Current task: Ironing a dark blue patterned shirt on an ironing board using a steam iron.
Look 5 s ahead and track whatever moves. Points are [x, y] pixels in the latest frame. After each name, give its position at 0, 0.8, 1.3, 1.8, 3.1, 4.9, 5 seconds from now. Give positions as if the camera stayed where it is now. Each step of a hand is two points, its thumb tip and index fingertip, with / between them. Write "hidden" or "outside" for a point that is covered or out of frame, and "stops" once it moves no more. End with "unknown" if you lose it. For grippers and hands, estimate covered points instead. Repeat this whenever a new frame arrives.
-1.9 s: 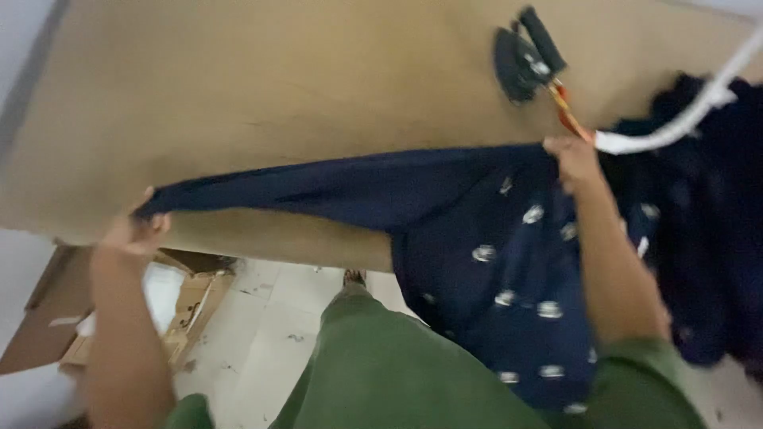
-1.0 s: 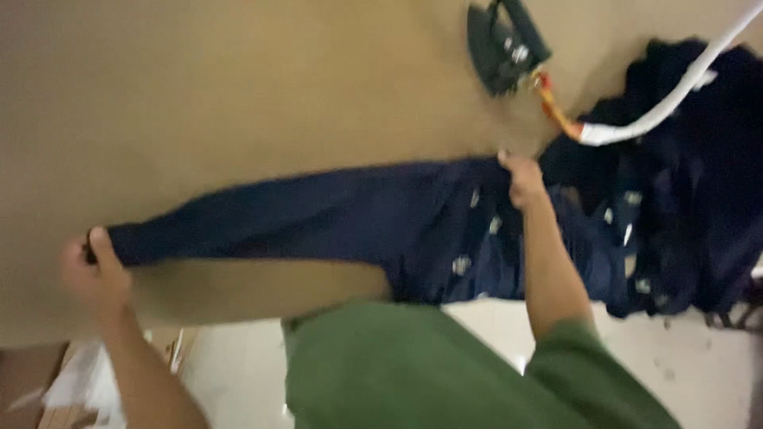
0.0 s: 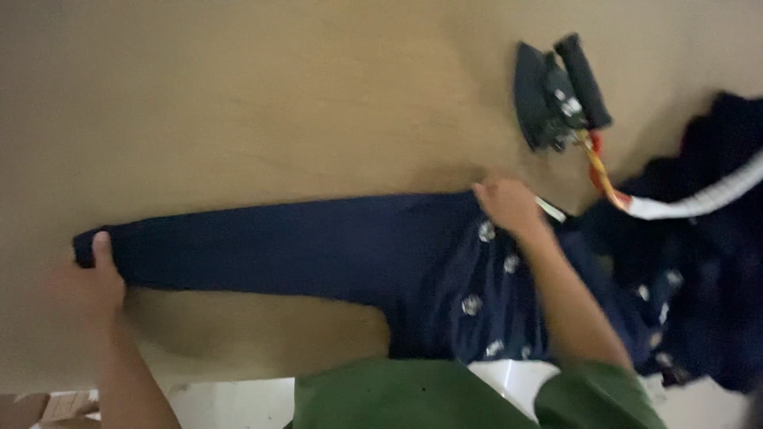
navy shirt with white flowers: [447, 280] [419, 270] [439, 237] [439, 237] [439, 237] outside [320, 333]
black steam iron: [557, 95] [412, 181] [346, 275] [129, 220] [316, 239] [459, 61] [459, 61]
left hand: [103, 236]/[71, 252] [74, 240]/[71, 241] [120, 229]/[98, 199] [20, 258]/outside [121, 216]/[83, 195] outside outside
right hand: [475, 187]/[489, 198] [373, 174]/[404, 149] [308, 292]/[338, 270] [50, 231]/[98, 201] [265, 260]/[298, 244] unknown

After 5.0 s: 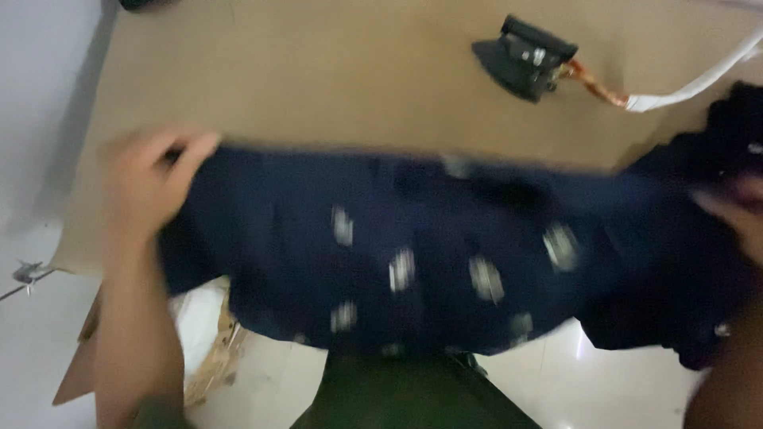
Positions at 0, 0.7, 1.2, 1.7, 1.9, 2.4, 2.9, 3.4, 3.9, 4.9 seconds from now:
navy shirt with white flowers: [417, 250] [425, 207] [400, 207] [404, 205] [403, 197] [408, 192] [401, 201] stops
black steam iron: [522, 60] [522, 60] [522, 60] [522, 60] [522, 60] [522, 60] [514, 50] [422, 83] [390, 53] [416, 197]
left hand: [210, 141]/[205, 145] [212, 115]/[212, 109] [256, 266]/[243, 270] [247, 252]/[230, 248] [290, 186]/[278, 171] [393, 115]/[382, 101] [384, 99]/[376, 84] [375, 90]/[361, 85] [406, 147]/[406, 131] [392, 94]/[385, 79]
right hand: [701, 196]/[706, 193] [608, 265]/[611, 270] [529, 271]/[537, 276] [542, 274]/[569, 276] [519, 216]/[540, 207] [432, 111]/[442, 107] [503, 34]/[523, 31] [400, 67]/[425, 63] [374, 42]/[396, 35] [401, 183]/[422, 188]

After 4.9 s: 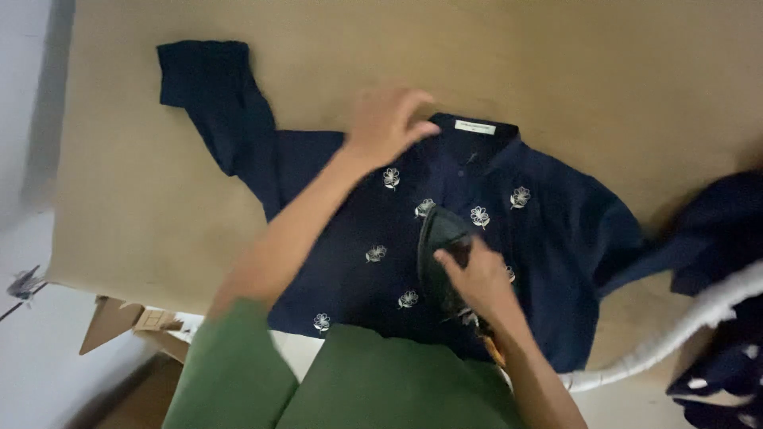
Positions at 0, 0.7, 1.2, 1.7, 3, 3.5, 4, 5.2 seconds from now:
navy shirt with white flowers: [411, 250] [411, 250] [411, 250] [411, 250] [411, 250] [437, 261] [440, 264] [461, 215]
black steam iron: [451, 262] [372, 213] [356, 293] [290, 262] [620, 294] [617, 326] [501, 230] [633, 302]
left hand: [439, 128]/[432, 100] [392, 112]/[366, 107] [264, 166]/[247, 159] [175, 253]/[169, 244] [425, 210]/[414, 205] [550, 187]/[540, 163] [563, 148]/[547, 144] [369, 32]/[350, 34]
right hand: [436, 255]/[460, 254] [320, 232]/[341, 220] [299, 335]/[323, 301] [267, 320]/[285, 289] [669, 306]/[674, 301] [667, 344]/[664, 334] [491, 229]/[512, 215] [624, 99]/[627, 100]

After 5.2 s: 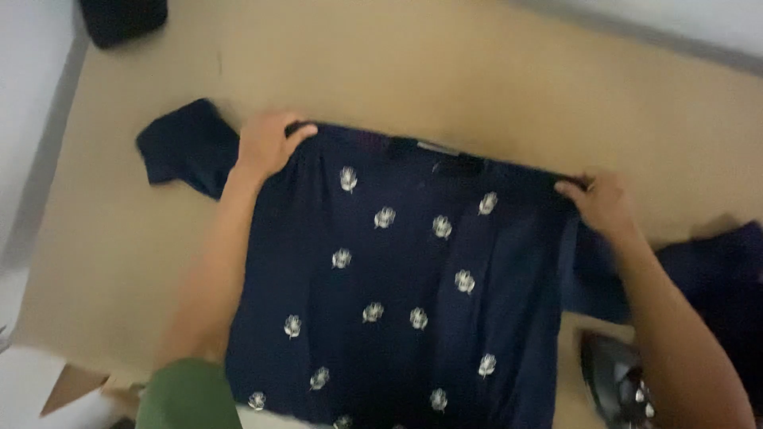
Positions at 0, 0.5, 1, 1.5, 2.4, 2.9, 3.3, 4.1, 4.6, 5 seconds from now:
navy shirt with white flowers: [399, 286] [407, 221] [398, 249] [416, 278] stops
black steam iron: [620, 381] [620, 381] [620, 381] [585, 359] [629, 337] [556, 257] [551, 266] [417, 348] [541, 394] [470, 301]
left hand: [316, 127]/[305, 127] [349, 71]/[348, 44] [459, 377]/[471, 361] [471, 389]/[466, 360] [569, 410]/[564, 369] outside/[578, 414] outside/[583, 424] [343, 428]/[319, 417] [368, 390]/[369, 382] [374, 418]/[378, 405]
right hand: [559, 184]/[565, 184] [630, 178]/[633, 149] [730, 221]/[723, 210] [633, 420]/[646, 409] [660, 389]/[723, 403] [571, 260]/[594, 252] [544, 305]/[582, 272] outside/[393, 416] outside [445, 347]/[469, 371]

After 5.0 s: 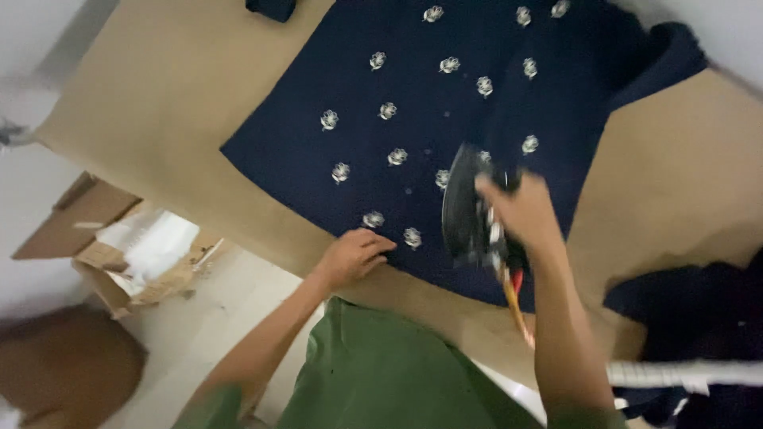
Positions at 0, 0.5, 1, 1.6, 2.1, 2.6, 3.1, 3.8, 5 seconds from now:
black steam iron: [479, 209] [436, 133] [365, 246] [255, 188] [230, 150] [231, 147] outside [263, 145] [271, 182]
left hand: [388, 257]/[394, 246] [376, 256]/[385, 256] [272, 154]/[260, 164] [216, 146]/[197, 137] [330, 4]/[316, 23] outside [250, 135]/[253, 139] [289, 56]/[275, 37] [233, 96]/[231, 85]
right hand: [480, 181]/[494, 208] [443, 101]/[451, 114] [351, 234]/[375, 230] [228, 172]/[255, 175] [183, 152]/[220, 154] [185, 159]/[217, 158] outside [237, 126]/[280, 151] [236, 159]/[272, 173]

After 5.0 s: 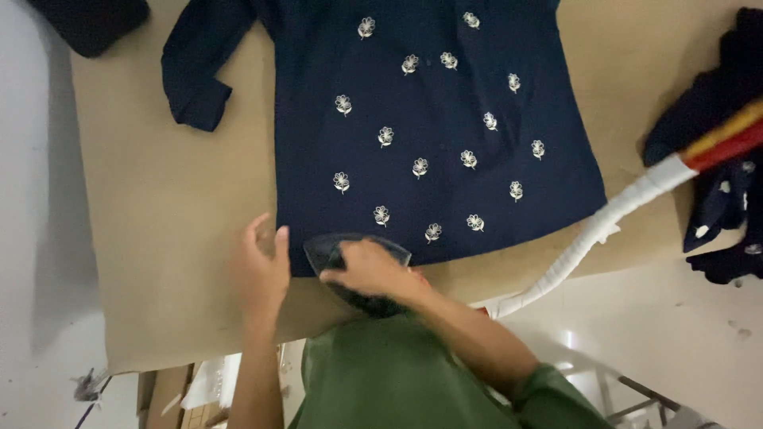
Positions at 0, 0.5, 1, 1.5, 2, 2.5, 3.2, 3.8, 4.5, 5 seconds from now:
navy shirt with white flowers: [429, 107] [429, 107] [429, 107] [429, 107] [429, 107] [429, 92] [442, 242] [483, 267] outside outside
black steam iron: [358, 272] [527, 222] [522, 103] [557, 208] [643, 166] [662, 118] [662, 118] hidden hidden hidden
left hand: [278, 227]/[263, 218] [501, 193]/[495, 174] [487, 162]/[477, 146] [497, 181]/[494, 162] [526, 212]/[519, 191] [299, 228]/[277, 243] [339, 236]/[333, 241] [488, 181]/[486, 179] outside outside
right hand: [321, 276]/[347, 263] [506, 207]/[513, 201] [501, 84]/[520, 67] [539, 214]/[536, 198] [632, 143]/[644, 147] [572, 170]/[589, 165] [536, 195]/[547, 181] [510, 394]/[511, 383] outside outside

